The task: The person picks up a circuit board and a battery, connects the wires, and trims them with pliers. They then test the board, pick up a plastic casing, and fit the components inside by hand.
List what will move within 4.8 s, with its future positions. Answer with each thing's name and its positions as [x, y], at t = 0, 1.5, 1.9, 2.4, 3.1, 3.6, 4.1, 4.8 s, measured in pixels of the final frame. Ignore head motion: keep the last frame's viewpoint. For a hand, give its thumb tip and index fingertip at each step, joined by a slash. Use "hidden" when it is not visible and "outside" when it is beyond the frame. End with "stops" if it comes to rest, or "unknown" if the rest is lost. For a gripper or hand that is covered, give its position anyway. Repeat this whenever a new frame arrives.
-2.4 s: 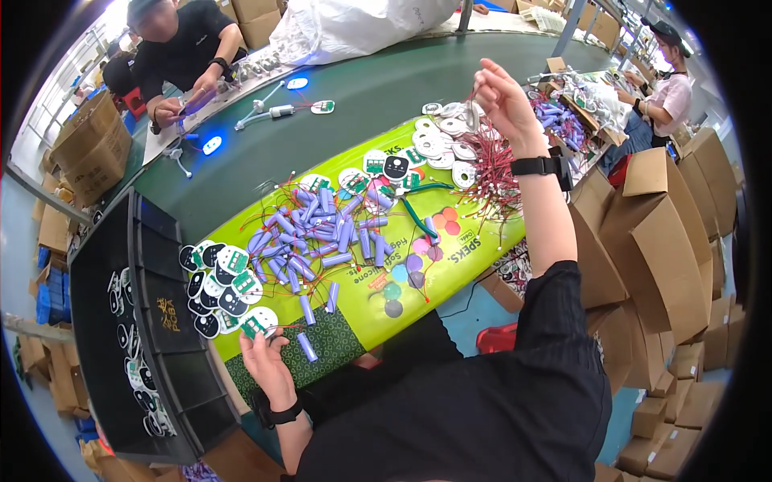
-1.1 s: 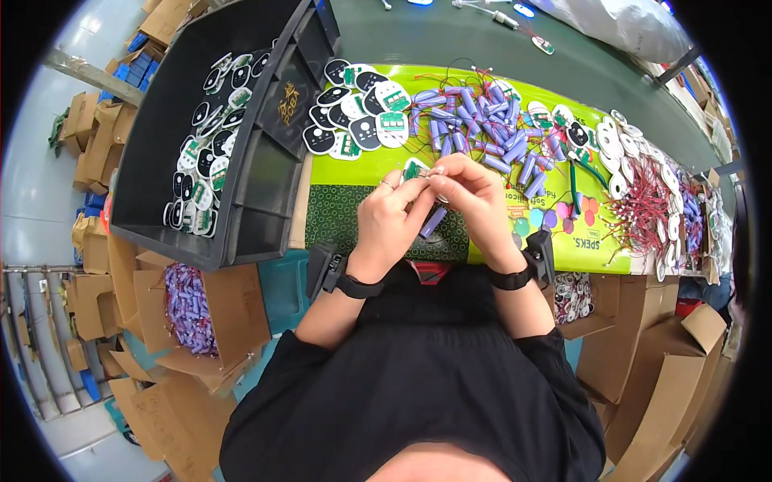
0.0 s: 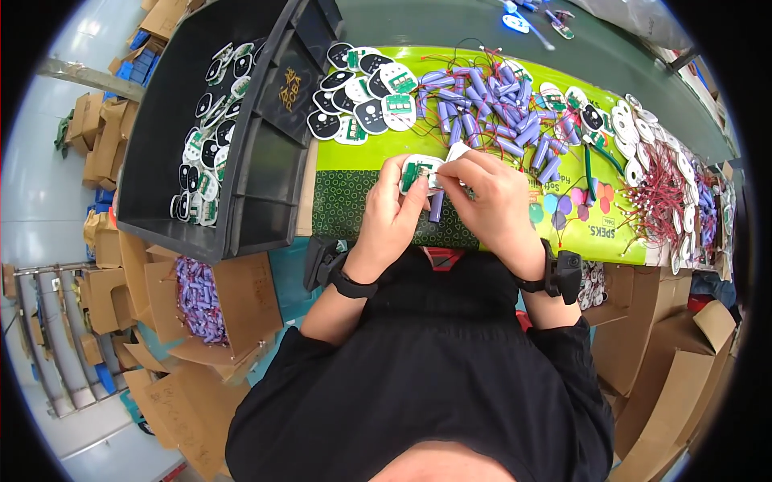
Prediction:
white oval circuit board: [421, 172] [432, 177] [431, 134] [466, 36] [478, 1] [503, 6] stops
purple battery with wires: [435, 206] [444, 207] [435, 209] [480, 12] [474, 11] [500, 14] stops
white LED disc with red wires: [457, 152] [467, 157] [459, 171] [514, 75] outside outside stops
left hand: [423, 181]/[419, 166] [437, 184]/[426, 169] [426, 154]/[414, 122] [411, 151]/[414, 134] [411, 150]/[418, 145] [409, 153]/[396, 131] [413, 135]/[393, 115] [402, 145]/[398, 140]
right hand: [448, 178]/[450, 174] [450, 178]/[450, 178] [464, 129]/[464, 126] outside [488, 1]/[487, 4] [488, 121]/[484, 109] [487, 197]/[483, 184] [454, 170]/[452, 154]

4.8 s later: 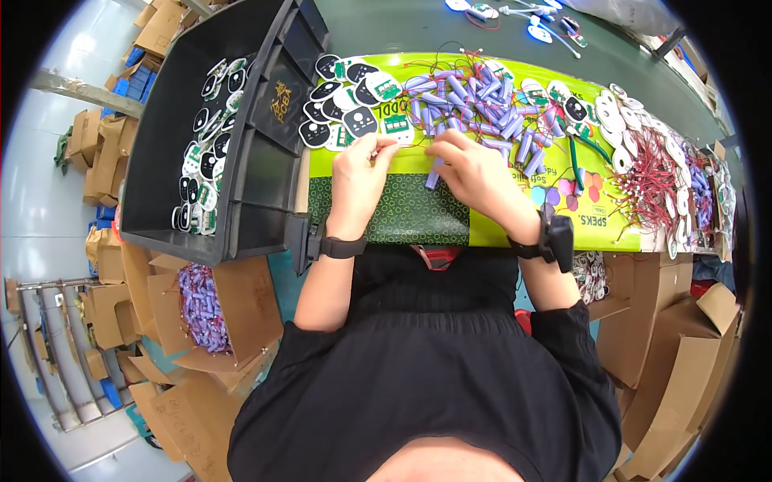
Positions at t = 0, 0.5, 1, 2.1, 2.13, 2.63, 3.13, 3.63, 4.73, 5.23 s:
white oval circuit board: [397, 129] [397, 129] [400, 126] [395, 185] [395, 185] [397, 189] [405, 173] [406, 174] [410, 177] [401, 172]
left hand: [391, 149]/[387, 145] [424, 153]/[414, 127] [408, 140]/[393, 108] [411, 176]/[409, 171] [411, 176]/[409, 171] [406, 175]/[408, 177] [397, 178]/[388, 147] [404, 186]/[396, 150] [409, 186]/[403, 155] [397, 180]/[387, 152]
right hand: [441, 169]/[438, 155] [431, 137]/[434, 129] [493, 97]/[500, 97] [426, 199]/[429, 191] [427, 193]/[430, 185] [425, 185]/[428, 177] [422, 191]/[425, 185] [424, 190]/[429, 186] [425, 186]/[427, 184] [415, 193]/[419, 186]

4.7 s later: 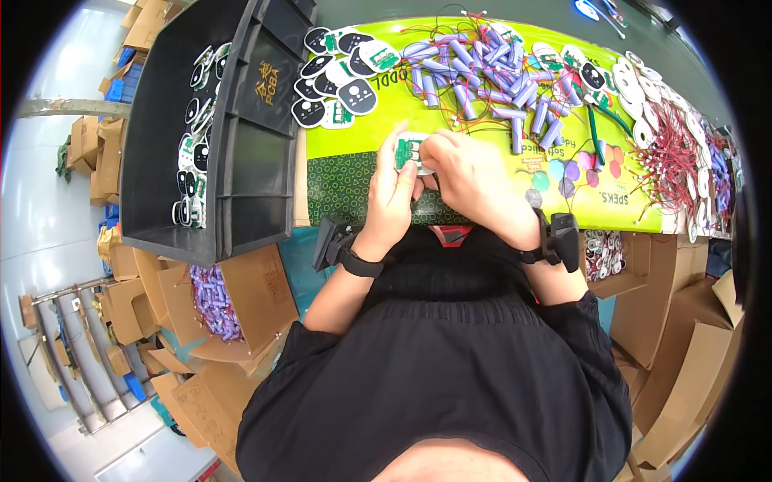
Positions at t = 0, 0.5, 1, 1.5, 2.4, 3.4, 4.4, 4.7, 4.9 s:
white oval circuit board: [414, 152] [404, 147] [403, 130] [399, 127] [420, 133] [397, 137] [416, 143] stops
green-handled pliers: [598, 118] [598, 118] [598, 118] [598, 118] [598, 118] hidden [458, 169] [458, 165] [462, 164]
left hand: [413, 162]/[405, 128] [399, 157]/[387, 126] [387, 137]/[395, 131] [384, 135]/[394, 129] [406, 137]/[418, 132] [364, 114]/[409, 113] [382, 121]/[433, 125] [388, 121]/[435, 125] [392, 123]/[435, 126]
right hand: [431, 162]/[432, 159] [420, 169]/[424, 162] [602, 116]/[599, 111] [660, 116]/[662, 111] [431, 155]/[436, 142] [566, 113]/[579, 98] [470, 194]/[477, 176] [471, 189]/[478, 174] [474, 187]/[484, 175]

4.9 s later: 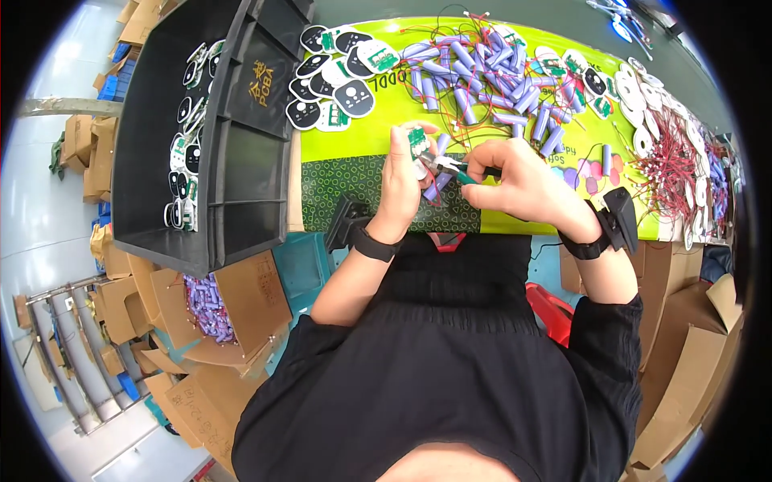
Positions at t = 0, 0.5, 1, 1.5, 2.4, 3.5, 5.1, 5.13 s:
white oval circuit board: [419, 148] [421, 149] [418, 150] [414, 150] [409, 149] [382, 145] [550, 251] [553, 242]
green-handled pliers: [461, 171] [464, 178] [462, 179] [456, 182] [451, 179] [460, 136] [454, 122] [454, 122]
left hand: [389, 128]/[434, 131] [398, 137]/[429, 134] [400, 139]/[426, 135] [396, 137]/[422, 134] [381, 136]/[418, 130] [346, 129]/[388, 118] [534, 271]/[544, 241] [527, 268]/[538, 240]
right hand: [473, 195]/[483, 183] [477, 201]/[489, 188] [477, 202]/[488, 189] [468, 206]/[481, 194] [465, 203]/[472, 186] [458, 162]/[473, 147] [552, 242]/[553, 255] [559, 236]/[558, 247]

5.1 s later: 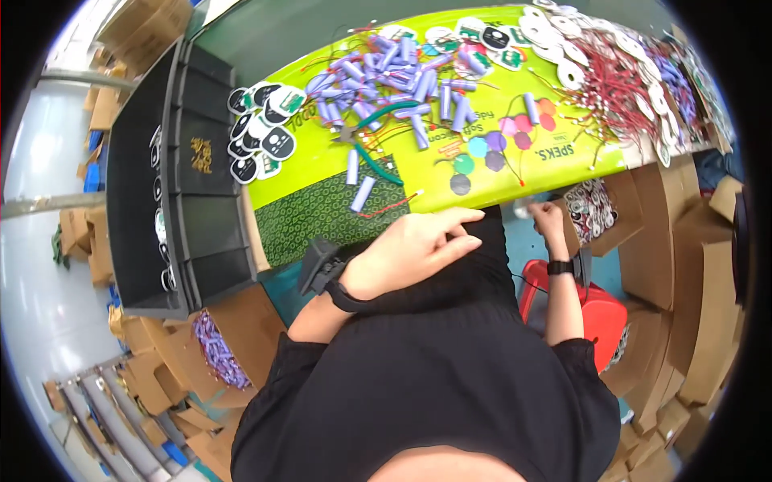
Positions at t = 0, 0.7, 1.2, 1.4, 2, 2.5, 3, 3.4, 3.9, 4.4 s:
purple battery with wires: [362, 194] [365, 194] [382, 190] [378, 186] hidden hidden hidden hidden hidden [375, 211]
white oval circuit board with black face: [279, 143] [279, 143] [298, 153] [314, 157] [332, 190] [342, 194] [338, 187] [345, 177] [349, 185] [350, 184]
left hand: [464, 244]/[470, 213] [274, 169]/[247, 158] [309, 163]/[280, 149] [318, 164]/[296, 158] [333, 196]/[317, 172] [348, 204]/[335, 170] [331, 187]/[320, 162] [337, 191]/[319, 158] [350, 196]/[339, 169] [358, 194]/[342, 178]
right hand: [526, 201]/[529, 212] [405, 189]/[396, 187] [377, 170]/[376, 169] [361, 174]/[358, 169] [348, 188]/[350, 183] [355, 187]/[357, 184] [352, 195]/[353, 192] [358, 189]/[361, 184] [364, 190]/[368, 186] [364, 188]/[366, 186]

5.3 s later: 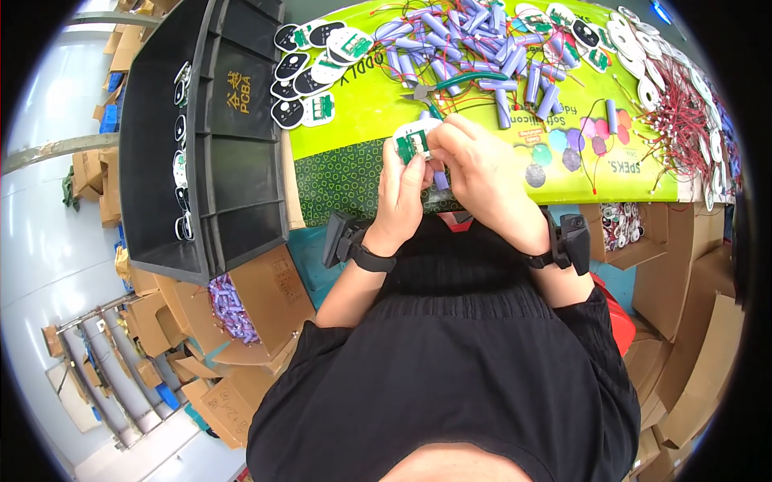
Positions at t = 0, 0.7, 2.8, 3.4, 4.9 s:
purple battery with wires: [440, 178] hidden hidden [430, 171] [391, 179]
white oval circuit board with black face: [416, 142] [413, 138] [413, 132] [384, 136] [366, 128]
left hand: [417, 156]/[418, 132] [418, 153]/[417, 136] [378, 126]/[416, 113] [343, 128]/[391, 103] [324, 119]/[374, 94]
right hand: [443, 149]/[441, 147] [434, 147]/[431, 146] [417, 161]/[421, 158] [607, 123]/[621, 114] [454, 119]/[456, 100]

